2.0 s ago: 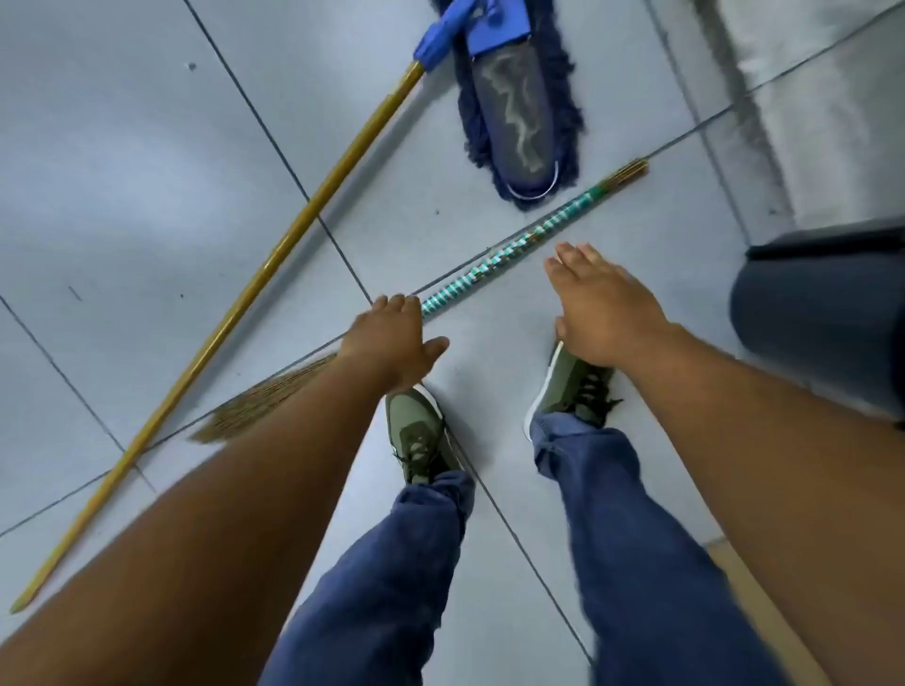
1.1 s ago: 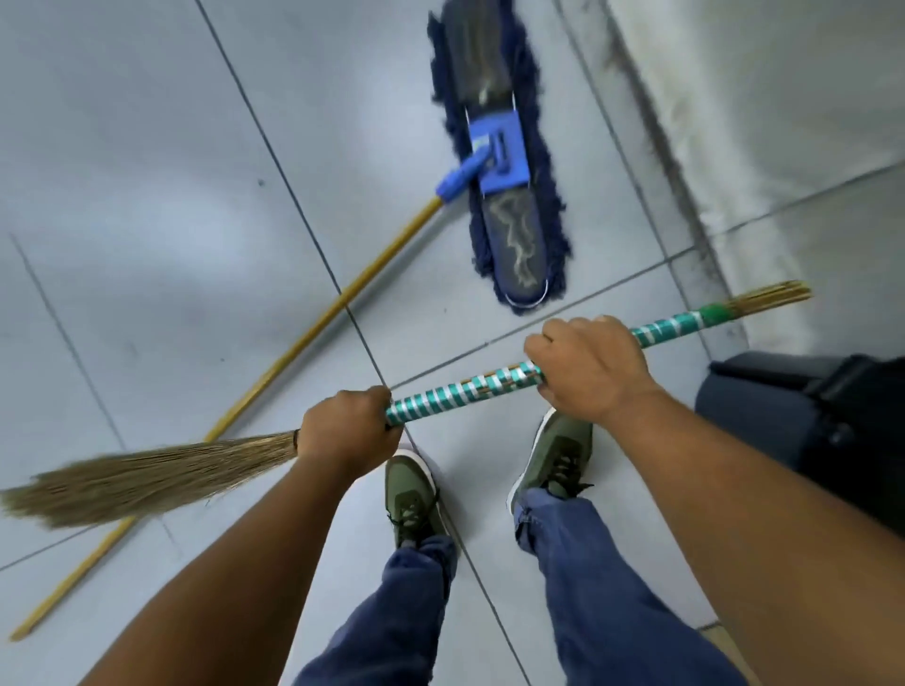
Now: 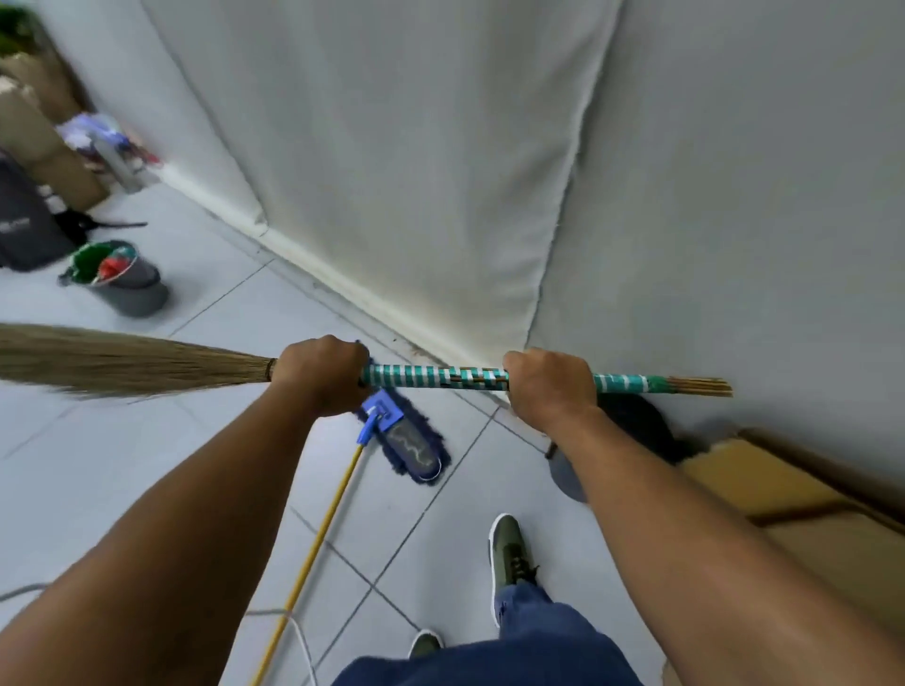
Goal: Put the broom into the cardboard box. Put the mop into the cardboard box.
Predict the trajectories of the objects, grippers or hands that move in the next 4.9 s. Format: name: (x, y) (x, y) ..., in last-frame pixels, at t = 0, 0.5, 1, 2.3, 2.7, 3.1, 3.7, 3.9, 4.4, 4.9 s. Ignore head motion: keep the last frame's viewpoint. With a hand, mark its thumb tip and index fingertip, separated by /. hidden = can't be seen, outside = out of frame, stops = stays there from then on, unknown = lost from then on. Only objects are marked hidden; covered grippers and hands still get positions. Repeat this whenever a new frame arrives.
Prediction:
straw broom with teal striped handle: (382, 375) (744, 457) outside outside outside outside outside outside outside hidden
left hand: (365, 377)/(353, 373) (750, 450)/(742, 426) outside outside outside outside outside outside (674, 627)/(655, 544) (181, 534)/(133, 497)
right hand: (519, 377)/(516, 377) outside unknown

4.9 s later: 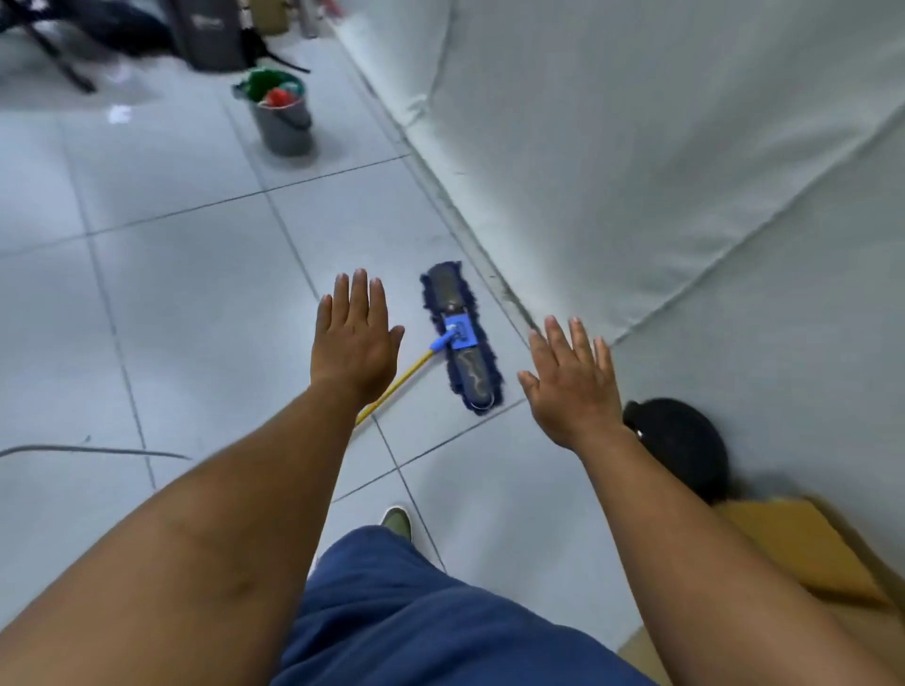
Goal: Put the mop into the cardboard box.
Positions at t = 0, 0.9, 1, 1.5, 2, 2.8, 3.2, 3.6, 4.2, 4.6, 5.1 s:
blue flat mop with yellow handle: (396, 385) (396, 385) (396, 385) (373, 405) (371, 392) (331, 273) (309, 113) outside outside outside outside
left hand: (386, 319)/(358, 275) (345, 338)/(317, 321) (357, 354)/(332, 341) (356, 435)/(347, 425) (345, 412)/(339, 416) (272, 287)/(257, 291) (215, 112)/(202, 107) outside outside outside unknown
right hand: (515, 363)/(527, 322) (413, 329)/(408, 307) (412, 342)/(406, 320) (412, 386)/(396, 378) (402, 367)/(398, 368) (392, 261)/(391, 265) (395, 119)/(386, 128) outside outside outside outside

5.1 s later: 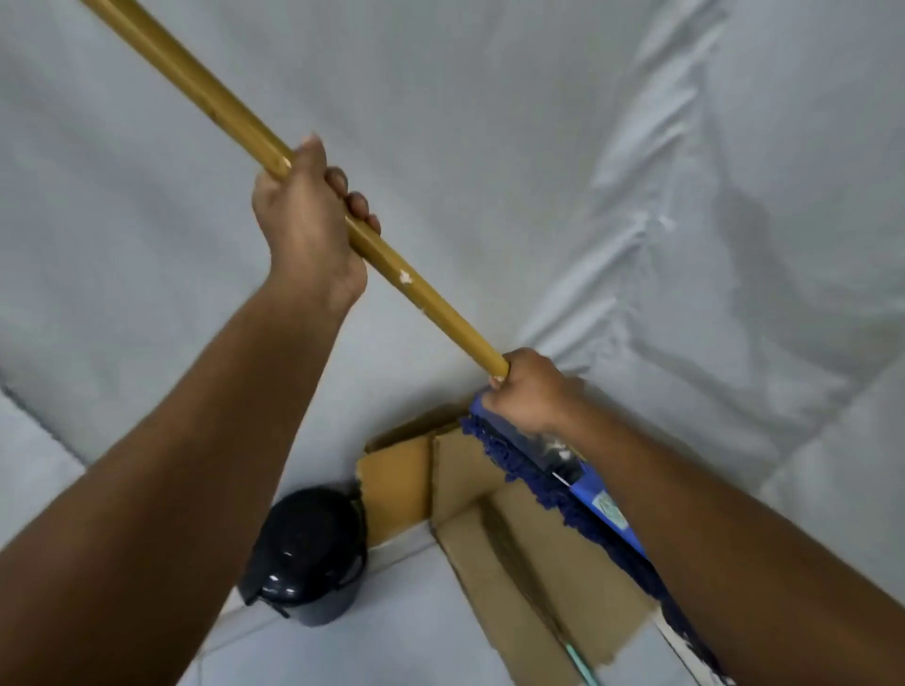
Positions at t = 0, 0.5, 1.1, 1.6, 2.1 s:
blue flat mop with yellow handle: (452, 325) (674, 366) (673, 380) (654, 384) (623, 393)
left hand: (316, 152)/(323, 163) (684, 223)/(682, 246) (721, 309)/(710, 317) (687, 364)/(678, 369) (654, 364)/(652, 369)
right hand: (489, 395)/(497, 396) (639, 430)/(662, 436) (644, 412)/(647, 421) unknown

